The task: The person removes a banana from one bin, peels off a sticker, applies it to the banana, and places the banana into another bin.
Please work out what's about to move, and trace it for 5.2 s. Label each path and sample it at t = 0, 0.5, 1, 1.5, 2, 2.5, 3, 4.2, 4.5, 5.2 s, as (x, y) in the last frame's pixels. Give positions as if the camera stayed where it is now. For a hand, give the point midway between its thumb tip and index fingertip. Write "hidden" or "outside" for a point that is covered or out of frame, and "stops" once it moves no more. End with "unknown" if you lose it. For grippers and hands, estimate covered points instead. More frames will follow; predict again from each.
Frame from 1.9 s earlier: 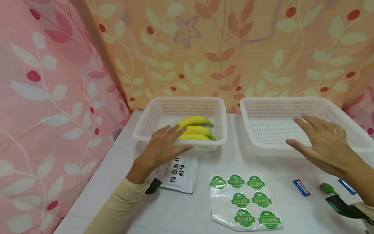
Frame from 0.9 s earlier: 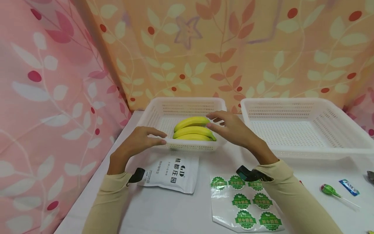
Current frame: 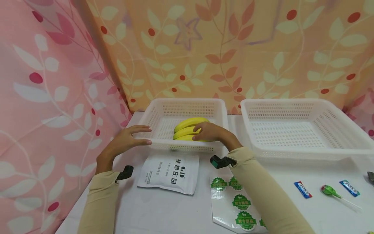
yellow banana: (192, 138) (192, 137) (191, 123) (217, 134) (228, 161) (230, 164) (231, 161) (233, 161) stops
right hand: (192, 136) (199, 136) (200, 126) (228, 137) (239, 164) (240, 165) (241, 162) (241, 162) (241, 162) (225, 190)

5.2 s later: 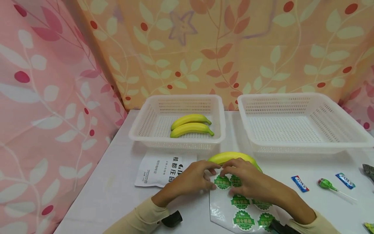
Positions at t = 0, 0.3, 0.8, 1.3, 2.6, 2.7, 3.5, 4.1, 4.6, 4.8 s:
round green sticker: (222, 182) (224, 181) (223, 172) (221, 171) (234, 156) (233, 156) (233, 159) stops
left hand: (219, 179) (219, 177) (220, 182) (220, 167) (226, 161) (227, 159) (231, 158) (232, 160) (232, 163) (231, 163)
right hand: (223, 187) (223, 186) (227, 177) (225, 176) (240, 157) (240, 157) (240, 161) (233, 161) stops

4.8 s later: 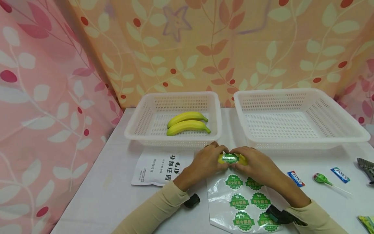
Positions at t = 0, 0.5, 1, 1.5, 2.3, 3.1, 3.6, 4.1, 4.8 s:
yellow banana: (232, 159) (234, 159) (263, 161) (289, 152) (289, 138) (277, 116) (272, 125) (268, 134) (268, 134)
round green sticker: (230, 159) (231, 158) (263, 161) (292, 152) (293, 137) (277, 114) (274, 124) (272, 133) (272, 133)
left hand: (228, 160) (230, 159) (237, 153) (249, 149) (253, 132) stops
right hand: (232, 159) (241, 164) (277, 163) (305, 154) (305, 139) (287, 120) unknown

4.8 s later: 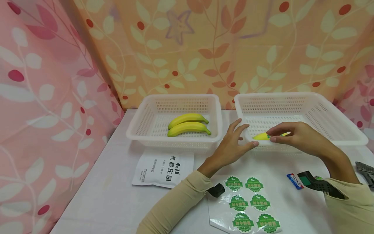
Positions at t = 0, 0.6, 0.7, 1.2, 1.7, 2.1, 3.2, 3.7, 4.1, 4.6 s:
left hand: (254, 134) (251, 139) (247, 143) (179, 131) (136, 126) (134, 125) stops
right hand: (269, 138) (269, 144) (269, 144) (269, 144) (268, 144) (268, 143) (225, 121) (193, 118) (190, 122) (191, 123)

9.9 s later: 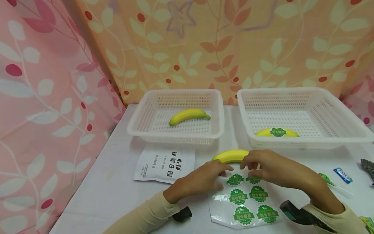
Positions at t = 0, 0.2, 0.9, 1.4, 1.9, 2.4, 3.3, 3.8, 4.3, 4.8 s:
round green sticker: (236, 179) (234, 176) (236, 172) (238, 169) (241, 166) (231, 158) (236, 156) stops
left hand: (227, 180) (228, 177) (229, 170) (230, 179) (230, 181) (227, 162) (226, 160) (218, 160) (230, 158) (235, 156)
right hand: (243, 174) (237, 181) (236, 178) (244, 172) (248, 167) (237, 167) (244, 160) (244, 158) (244, 161) (245, 163)

